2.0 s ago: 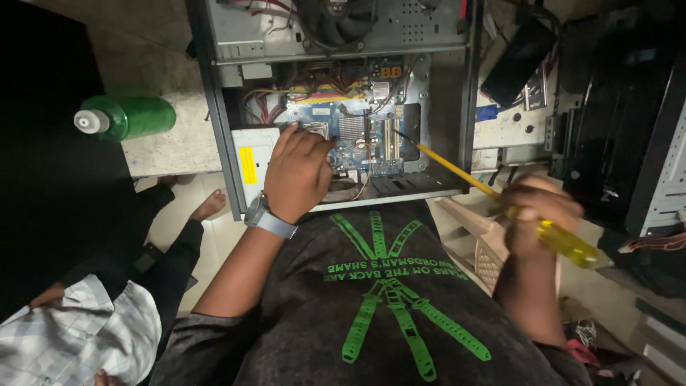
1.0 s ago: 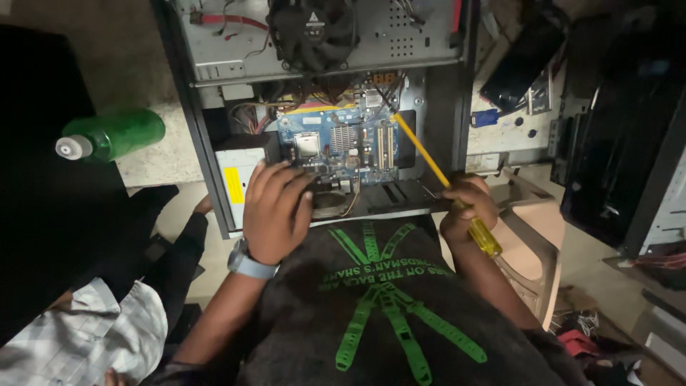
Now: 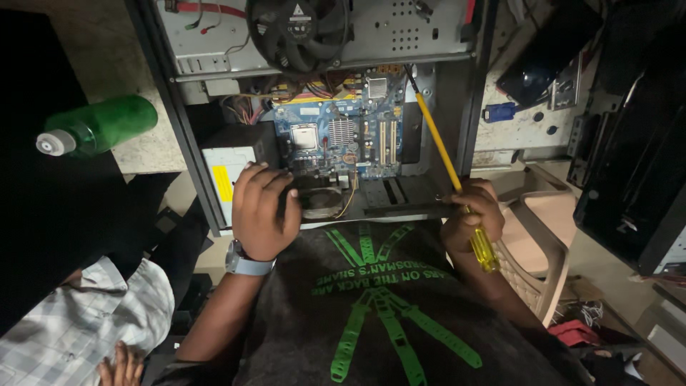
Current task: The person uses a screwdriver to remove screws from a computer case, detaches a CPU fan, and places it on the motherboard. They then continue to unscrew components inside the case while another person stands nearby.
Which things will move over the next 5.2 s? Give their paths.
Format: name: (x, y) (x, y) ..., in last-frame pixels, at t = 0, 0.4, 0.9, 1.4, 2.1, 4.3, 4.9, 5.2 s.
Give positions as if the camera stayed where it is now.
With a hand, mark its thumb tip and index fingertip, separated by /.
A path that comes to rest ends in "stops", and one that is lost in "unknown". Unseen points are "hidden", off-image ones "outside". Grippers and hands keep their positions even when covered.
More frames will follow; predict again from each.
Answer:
long yellow screwdriver: (450, 172) (459, 167) (461, 164) (466, 159) (464, 163) (469, 153) (441, 132) (437, 140)
left hand: (292, 190)/(287, 176) (275, 193)/(268, 192) (261, 196)/(253, 193) (257, 200)/(250, 196) (291, 214)/(294, 203) (231, 132)/(247, 139) (281, 184)/(278, 168) (246, 184)/(242, 167)
right hand: (471, 216)/(458, 195) (480, 208)/(465, 189) (481, 202)/(469, 185) (490, 198)/(478, 180) (487, 196)/(475, 176) (453, 135)/(452, 128) (463, 138)/(454, 136) (457, 154)/(453, 147)

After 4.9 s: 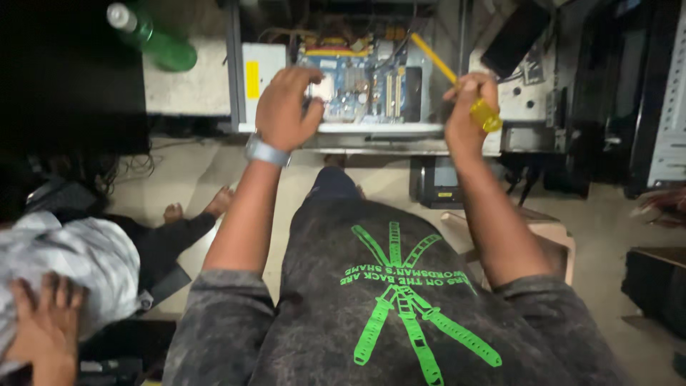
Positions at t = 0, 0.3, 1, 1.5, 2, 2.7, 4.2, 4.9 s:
long yellow screwdriver: (452, 78) (450, 80) (428, 94) (429, 86) (422, 89) (424, 96) (429, 97) (428, 104)
left hand: (311, 98)/(313, 79) (283, 88)/(284, 68) (300, 99)/(302, 76) (300, 99)/(301, 74) (298, 97)/(300, 73) (297, 98)/(300, 74) (282, 94)/(279, 78) (243, 87)/(236, 77)
right hand: (471, 82)/(462, 83) (467, 89)/(462, 89) (449, 130)/(429, 117) (447, 125)/(433, 113) (420, 129)/(424, 120) (428, 134)/(425, 124) (440, 78)/(448, 79) (444, 81)/(450, 91)

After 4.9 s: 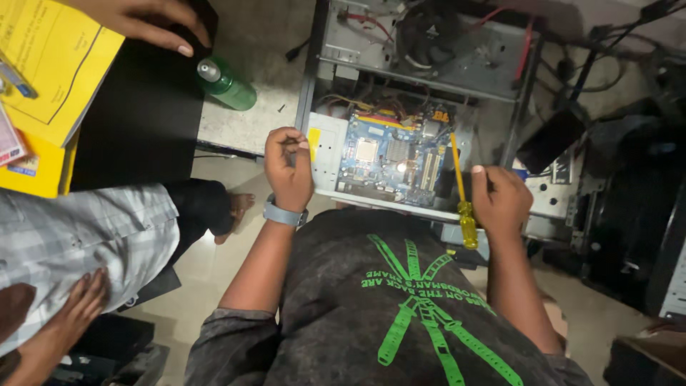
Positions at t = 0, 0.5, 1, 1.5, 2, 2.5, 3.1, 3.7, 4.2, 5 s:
left hand: (302, 144)/(298, 135) (315, 140)/(314, 131) (325, 137)/(323, 131) (334, 138)/(328, 131) (330, 134)/(325, 132) (329, 134)/(324, 131) (358, 147)/(356, 125) (391, 142)/(397, 132) (377, 146)/(385, 121) (356, 159)/(353, 114)
right hand: (478, 168)/(482, 177) (471, 170)/(473, 173) (468, 172)/(473, 180) (467, 175)/(472, 176) (447, 186)/(460, 168) (448, 195)/(460, 176) (456, 177)/(469, 170) (463, 170)/(473, 171) (463, 165)/(476, 164) (464, 167)/(476, 167)

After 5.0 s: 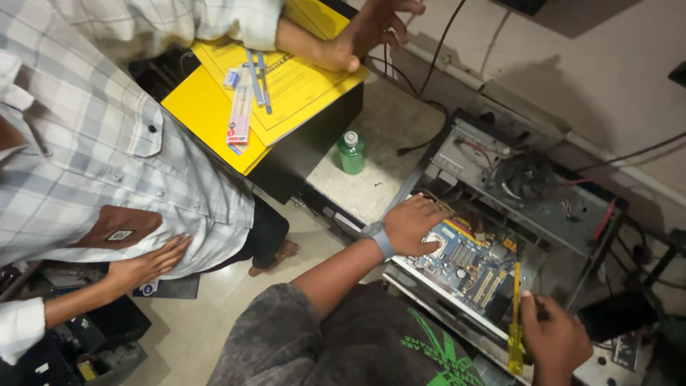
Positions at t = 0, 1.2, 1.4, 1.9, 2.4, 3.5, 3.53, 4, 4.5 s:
long yellow screwdriver: (517, 306) (525, 307) (524, 303) (524, 294) (525, 288) (527, 277) stops
left hand: (438, 245)/(451, 211) (442, 248)/(453, 217) (441, 248)/(452, 218) (440, 244)/(452, 215) (440, 249)/(453, 219) (176, 68)/(148, 52) (174, 67)/(146, 52) (155, 61)/(134, 54) (156, 70)/(140, 73)
right hand: (526, 295)/(536, 301) (525, 320)/(537, 312) (522, 319)/(532, 308) (523, 305)/(535, 305) (526, 285)/(540, 291) (519, 270)/(530, 273) (520, 271)/(531, 273) (524, 269)/(534, 277) (526, 276)/(533, 284)

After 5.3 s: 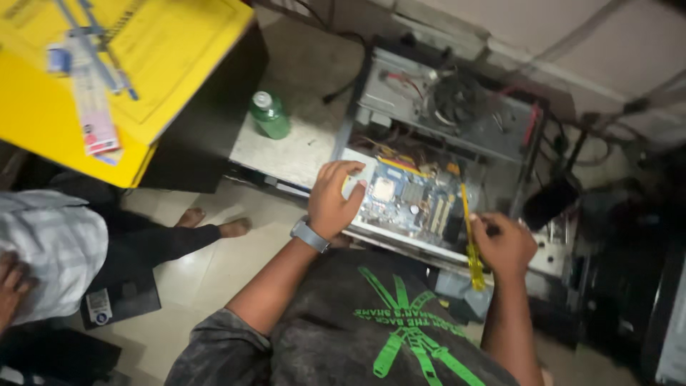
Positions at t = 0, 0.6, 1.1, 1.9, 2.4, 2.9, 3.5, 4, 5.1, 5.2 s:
long yellow screwdriver: (469, 227) (471, 204) (471, 205) (485, 268) (411, 311) (353, 301) (349, 290) (342, 307) (347, 300) (347, 301)
left hand: (361, 183)/(359, 167) (363, 183)/(366, 163) (344, 180)/(353, 160) (312, 165)/(313, 154) (311, 160)/(311, 153) (357, 257)/(368, 249) (353, 246)/(360, 242) (353, 253)/(362, 250) (353, 241)/(362, 241) (351, 239)/(357, 243)
right hand: (472, 218)/(482, 217) (451, 231)/(470, 213) (440, 227)/(459, 214) (486, 288)/(489, 272) (406, 352)/(411, 328) (353, 341)/(352, 317) (334, 338)/(329, 318) (327, 347)/(325, 335) (334, 347)/(330, 337) (343, 350)/(333, 341)

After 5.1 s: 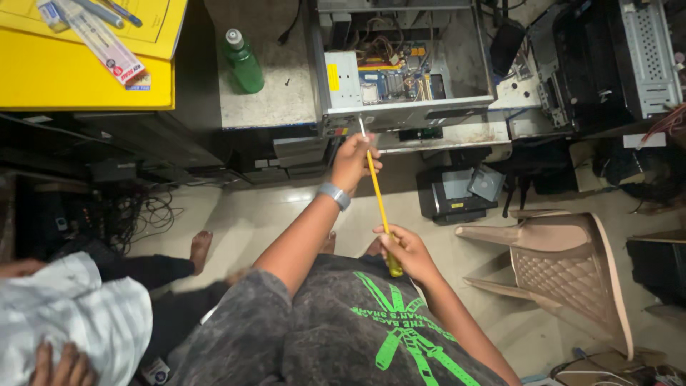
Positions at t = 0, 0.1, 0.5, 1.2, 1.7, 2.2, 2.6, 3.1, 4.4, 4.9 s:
long yellow screwdriver: (378, 196) (379, 195) (392, 186) (420, 146) (426, 150) (409, 182) (407, 184) (390, 181) (408, 222) (399, 202)
left hand: (364, 141)/(372, 140) (360, 137)/(368, 140) (371, 112)/(381, 120) (413, 51)/(416, 80) (425, 148)/(423, 149) (412, 188)/(407, 180) (412, 189)/(406, 183) (417, 200)/(410, 192) (405, 216)/(391, 227) (378, 196)/(363, 188)
right hand: (382, 238)/(376, 233) (391, 237)/(380, 235) (408, 234)/(393, 235) (426, 215)/(402, 210) (460, 214)/(466, 200) (456, 211)/(457, 196) (451, 215)/(450, 200) (437, 219)/(437, 207) (415, 228)/(421, 218) (422, 234)/(434, 224)

